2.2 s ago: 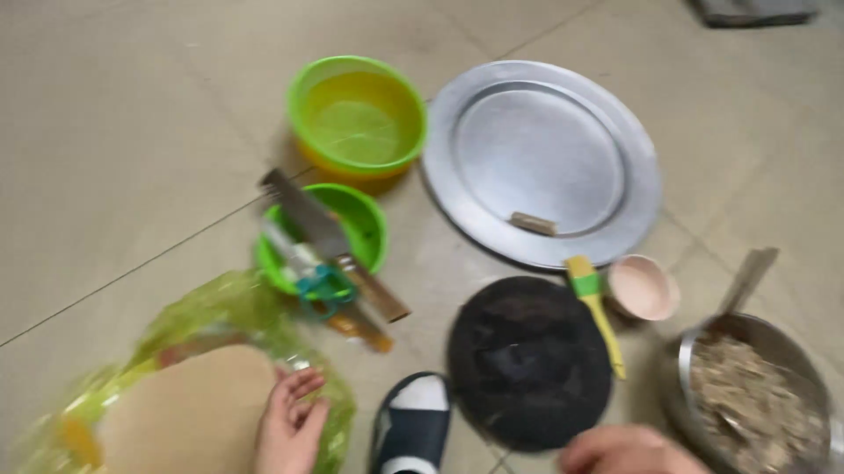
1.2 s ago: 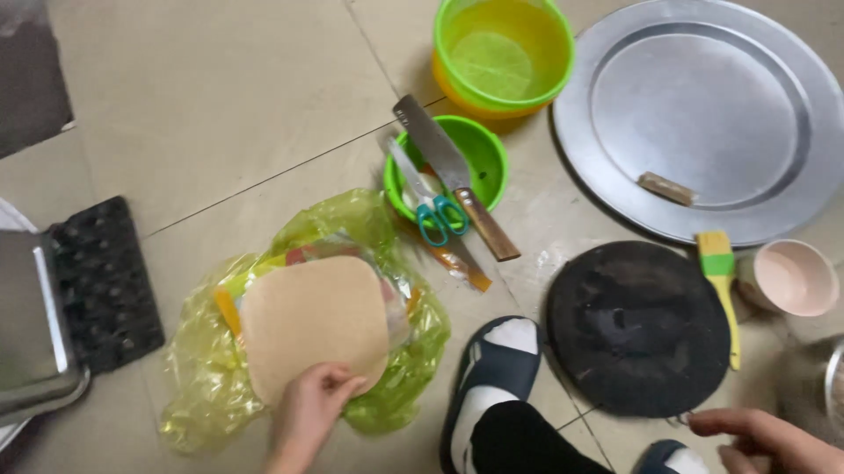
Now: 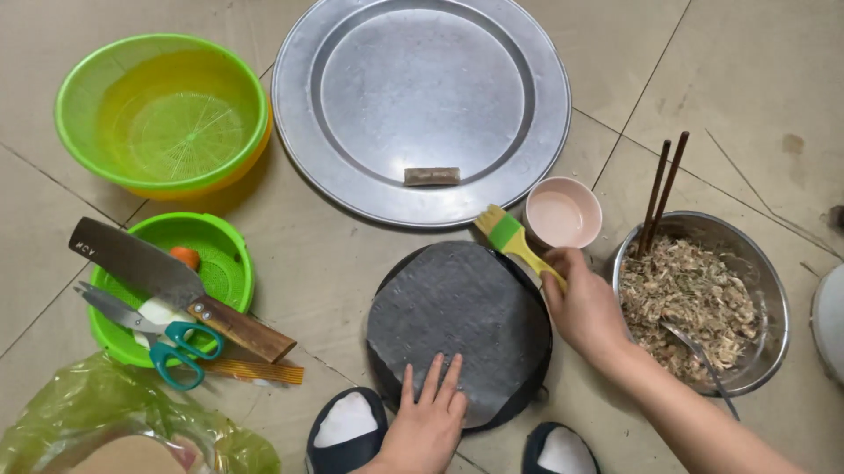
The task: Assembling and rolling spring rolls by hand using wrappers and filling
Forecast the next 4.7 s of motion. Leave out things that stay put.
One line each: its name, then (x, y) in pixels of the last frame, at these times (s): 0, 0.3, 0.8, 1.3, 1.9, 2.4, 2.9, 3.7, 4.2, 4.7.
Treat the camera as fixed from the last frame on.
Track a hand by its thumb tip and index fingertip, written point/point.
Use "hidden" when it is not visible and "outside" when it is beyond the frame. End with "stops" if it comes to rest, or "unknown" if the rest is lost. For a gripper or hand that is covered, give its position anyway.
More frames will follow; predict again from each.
yellow and green pastry brush: (520, 248) (553, 252) (470, 333) (580, 210) (614, 216) (645, 235) (468, 354) (427, 293) (488, 279) (476, 377)
left hand: (464, 421)/(455, 409) (476, 443)/(471, 399) (461, 458)/(469, 411) (445, 429)/(449, 384) (440, 422)/(451, 381) (438, 423)/(448, 381) (409, 433)/(420, 388) stops
right hand: (544, 276)/(548, 259) (582, 361)/(564, 273) (500, 359)/(479, 330) (600, 188)/(594, 184) (637, 190)/(631, 188) (666, 211)/(656, 210) (501, 346)/(485, 338) (443, 284)/(432, 277) (507, 288)/(495, 274) (500, 391)/(480, 377)

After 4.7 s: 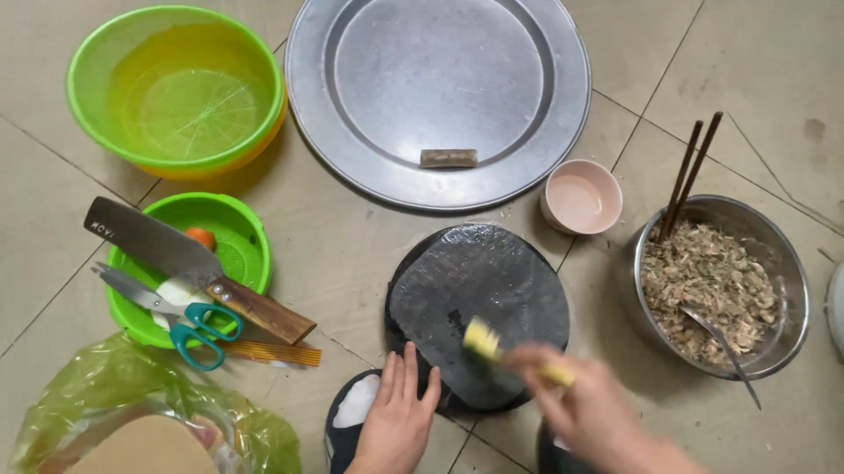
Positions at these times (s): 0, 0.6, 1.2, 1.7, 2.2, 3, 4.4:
yellow and green pastry brush: (509, 357) (594, 324) (520, 382) (516, 328) (527, 261) (545, 210) (539, 215)
metal spoon: (721, 345) (721, 345) (721, 345) (721, 345) (721, 345) hidden (724, 319)
left hand: (426, 409)/(436, 370) (423, 406)/(431, 371) (424, 406)/(435, 372) (420, 407)/(436, 371) (423, 408)/(438, 369) (431, 400)/(441, 367) (422, 377)/(433, 366)
right hand: (529, 371)/(509, 358) (589, 373)/(578, 352) (520, 401)/(505, 404) (538, 320)/(499, 334) (541, 272)/(521, 274) (568, 251)/(545, 244) (743, 364)/(740, 335)

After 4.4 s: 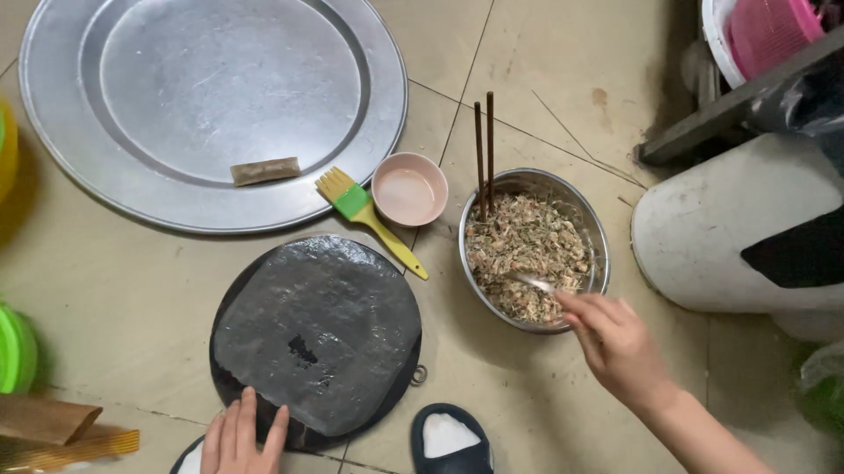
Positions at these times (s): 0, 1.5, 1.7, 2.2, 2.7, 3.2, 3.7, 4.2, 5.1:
metal spoon: (538, 284) (528, 306) (551, 277) (550, 286) (575, 299) (557, 295) (374, 368) (364, 363) (401, 333)
portion of minced filling: hidden hidden hidden hidden hidden (506, 290) (342, 373) stops
left hand: (272, 422)/(284, 404) (277, 411)/(280, 408) (277, 419)/(278, 409) (276, 409)/(281, 406) (275, 410)/(282, 404) outside/(279, 410) (335, 439)/(344, 445) (345, 430)/(365, 417) (339, 419)/(357, 398)
right hand: (560, 321)/(554, 296) (546, 320)/(536, 310) (560, 300)/(555, 288) (571, 283)/(553, 292) (602, 291)/(581, 292) (588, 288)/(561, 290) (410, 367)/(389, 362) (415, 386)/(396, 374) (457, 367)/(442, 348)

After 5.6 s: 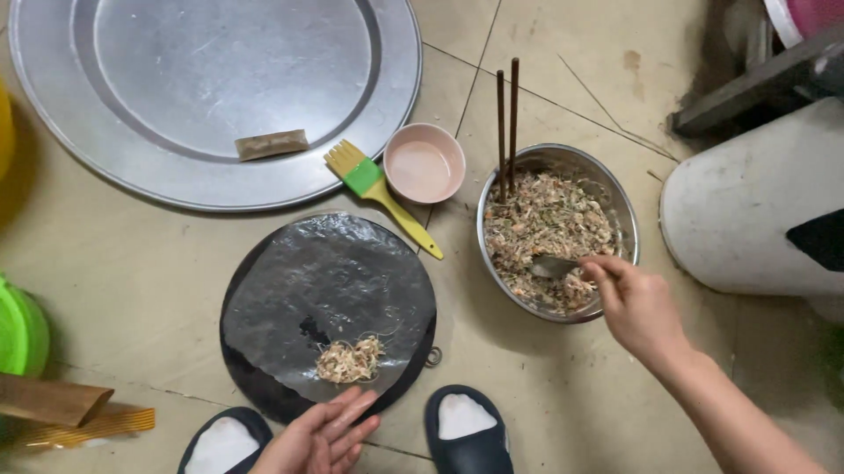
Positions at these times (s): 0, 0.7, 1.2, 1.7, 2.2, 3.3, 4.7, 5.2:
translucent rice paper wrapper: (328, 309) (328, 309) (328, 308) (333, 309) (329, 310) (341, 305) (339, 298) (335, 289)
metal spoon: (567, 267) (566, 284) (597, 276) (583, 279) (568, 282) (563, 312) stops
portion of minced filling: (350, 359) (350, 359) (350, 359) (350, 359) (350, 359) (354, 359) (351, 354) (335, 337)
left hand: (340, 406)/(358, 389) (338, 409)/(355, 388) (338, 405)/(357, 390) (340, 407)/(365, 389) (332, 410)/(358, 399) (352, 388)/(343, 344) (330, 383)/(326, 376) (319, 334)/(314, 329)
right hand: (588, 269)/(578, 265) (603, 276)/(592, 312) (638, 259)/(614, 271) (419, 402)/(401, 382) (599, 325)/(590, 308) (367, 379)/(364, 338) (388, 377)/(391, 351) (362, 349)/(350, 329)

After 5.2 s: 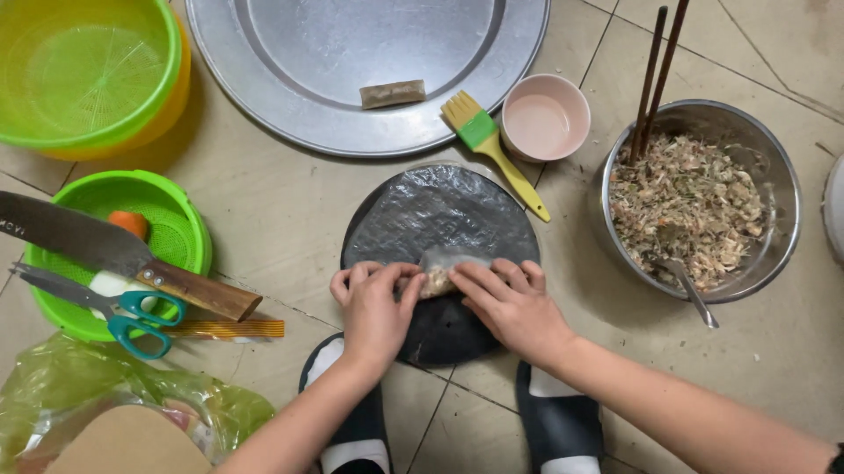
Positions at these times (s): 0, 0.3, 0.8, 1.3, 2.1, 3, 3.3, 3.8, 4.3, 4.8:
translucent rice paper wrapper: (440, 237) (441, 232) (441, 235) (441, 235) (439, 227) (438, 232) (422, 231) (409, 234) stops
portion of minced filling: (438, 282) (445, 278) (449, 284) (452, 288) (460, 265) (448, 270) (445, 271) (444, 277) (450, 272) (437, 275)
left hand: (422, 278)/(417, 273) (439, 278)/(435, 257) (442, 304)/(438, 267) (444, 307)/(443, 278) (439, 269)/(427, 252) (487, 311)/(476, 259) (483, 305)/(473, 252) (447, 329)/(425, 251) (392, 313)/(384, 295) (392, 289)/(380, 297)
right hand: (464, 296)/(454, 275) (450, 283)/(444, 257) (454, 296)/(450, 270) (458, 306)/(455, 280) (490, 257)/(489, 241) (515, 264)/(514, 272) (486, 284)/(494, 265) (461, 329)/(469, 261) (408, 334)/(416, 275) (437, 325)/(428, 273)

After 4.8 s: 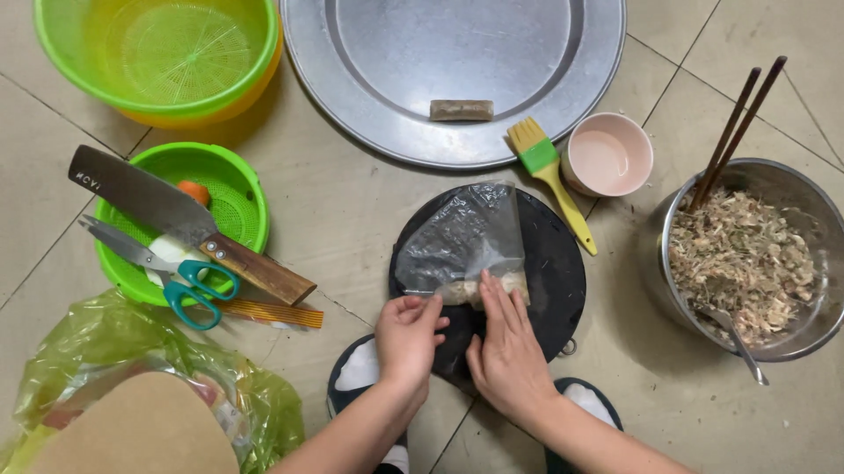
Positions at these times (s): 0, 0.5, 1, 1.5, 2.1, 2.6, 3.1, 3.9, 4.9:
translucent rice paper wrapper: (467, 246) (470, 242) (479, 243) (482, 244) (493, 240) (496, 240) (498, 237) (498, 243) (490, 239)
portion of minced filling: (483, 288) (491, 286) (494, 285) (493, 287) (498, 288) (504, 286) (502, 287) (500, 288) (489, 285)
left hand: (436, 296)/(421, 302) (451, 294)/(453, 285) (458, 302)/(458, 291) (471, 317)/(462, 282) (476, 309)/(494, 282) (480, 311)/(504, 286) (492, 311)/(509, 289) (484, 304)/(487, 278) (468, 299)/(465, 281)
right hand: (479, 338)/(481, 285) (472, 345)/(465, 287) (466, 338)/(470, 284) (497, 340)/(512, 284) (489, 342)/(497, 291) (513, 344)/(525, 291) (515, 317)/(508, 289) (513, 319)/(510, 293) (483, 324)/(471, 287)

